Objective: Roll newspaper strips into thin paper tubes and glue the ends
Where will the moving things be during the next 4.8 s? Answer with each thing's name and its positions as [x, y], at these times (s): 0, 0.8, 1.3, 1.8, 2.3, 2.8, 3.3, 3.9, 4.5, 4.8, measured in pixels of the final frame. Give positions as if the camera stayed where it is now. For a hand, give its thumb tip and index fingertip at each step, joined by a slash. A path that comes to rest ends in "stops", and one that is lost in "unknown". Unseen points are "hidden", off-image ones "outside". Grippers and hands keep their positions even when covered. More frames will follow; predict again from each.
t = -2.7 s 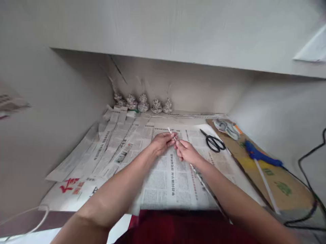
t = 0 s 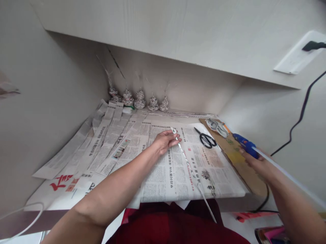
blue hot glue gun: [231, 149] [204, 145] [203, 149] [202, 150] [201, 151] [203, 149] [204, 149] [203, 149] [205, 149] [215, 145]
left hand: [177, 136]/[174, 132] [184, 139]/[184, 136] [184, 139]/[184, 135] [183, 139]/[184, 138] [183, 138]/[183, 137] stops

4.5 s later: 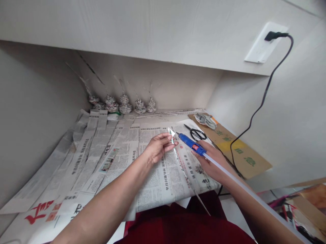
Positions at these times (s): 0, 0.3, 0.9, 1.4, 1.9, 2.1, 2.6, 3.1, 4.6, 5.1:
thin rolled newspaper tube: [184, 171] [184, 172] [188, 176] [187, 174] [187, 173] [187, 172] [193, 170] [196, 172] [199, 173] [197, 175]
blue hot glue gun: [193, 145] [203, 139] [244, 147] [227, 137] stops
right hand: [197, 151]/[194, 150] [206, 147]/[206, 142] [245, 151]/[246, 145] [232, 141]/[229, 133] [194, 149]/[192, 148] [175, 150]/[177, 154] [178, 147]/[179, 151] [181, 146]/[180, 151] [181, 146]/[182, 153] [179, 150]/[180, 154]

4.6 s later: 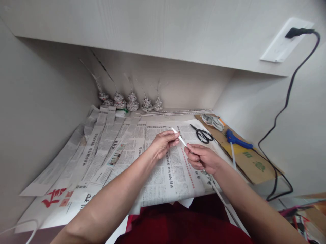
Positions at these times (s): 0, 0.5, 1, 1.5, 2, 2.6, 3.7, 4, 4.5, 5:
thin rolled newspaper tube: [206, 174] [203, 176] [207, 176] [203, 174] [202, 176] [201, 175] [178, 121] [174, 112] hidden hidden
left hand: [179, 135]/[178, 133] [178, 133]/[177, 132] [178, 134]/[176, 133] [180, 137]/[180, 134] [178, 133]/[179, 134] [171, 127]/[172, 128] [174, 135]/[169, 143] [174, 138]/[171, 142] [137, 126]/[132, 123] [154, 122]/[153, 123]
right hand: [188, 145]/[188, 152] [186, 149]/[186, 154] [186, 148]/[184, 156] [185, 147]/[182, 155] [185, 149]/[182, 154] [188, 152]/[187, 162] unknown

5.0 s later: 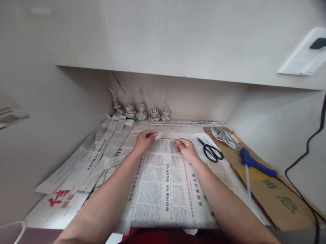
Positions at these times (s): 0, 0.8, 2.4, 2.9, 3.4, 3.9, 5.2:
long newspaper strip: [134, 180] [176, 145] [137, 196] [143, 199] [155, 185] [165, 178] [167, 173]
crumpled gray cloth: [225, 137] [225, 137] [225, 137] [225, 137] [225, 137] [225, 137] [218, 133]
left hand: [157, 134]/[157, 134] [175, 148]/[173, 141] unknown
right hand: [176, 141]/[173, 143] [176, 140]/[178, 146] [185, 136]/[184, 140] [179, 140]/[180, 143] [178, 140]/[179, 143] [177, 143]/[178, 146] [222, 136]/[221, 136]

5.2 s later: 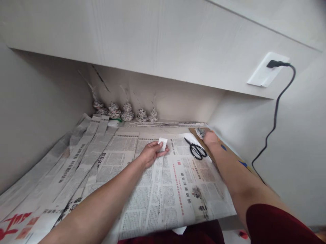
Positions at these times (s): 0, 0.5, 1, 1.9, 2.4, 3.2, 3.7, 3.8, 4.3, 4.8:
long newspaper strip: [157, 175] [157, 176] [157, 177] [157, 182] [156, 183] [154, 182] [152, 182] [152, 183] [152, 181] [152, 180]

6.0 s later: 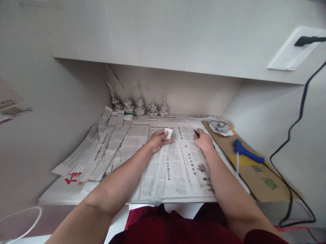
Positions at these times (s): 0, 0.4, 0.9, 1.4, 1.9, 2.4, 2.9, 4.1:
left hand: [168, 133]/[168, 133] [167, 132]/[168, 133] [169, 135]/[169, 135] [170, 136]/[171, 136] [173, 136]/[174, 136] [174, 136]/[175, 137] stops
right hand: [195, 135]/[198, 129] [195, 135]/[198, 131] [191, 134]/[196, 131] [191, 130]/[192, 127] [175, 134]/[171, 133] [177, 133]/[173, 135] [174, 135]/[170, 136] [175, 136]/[172, 136]

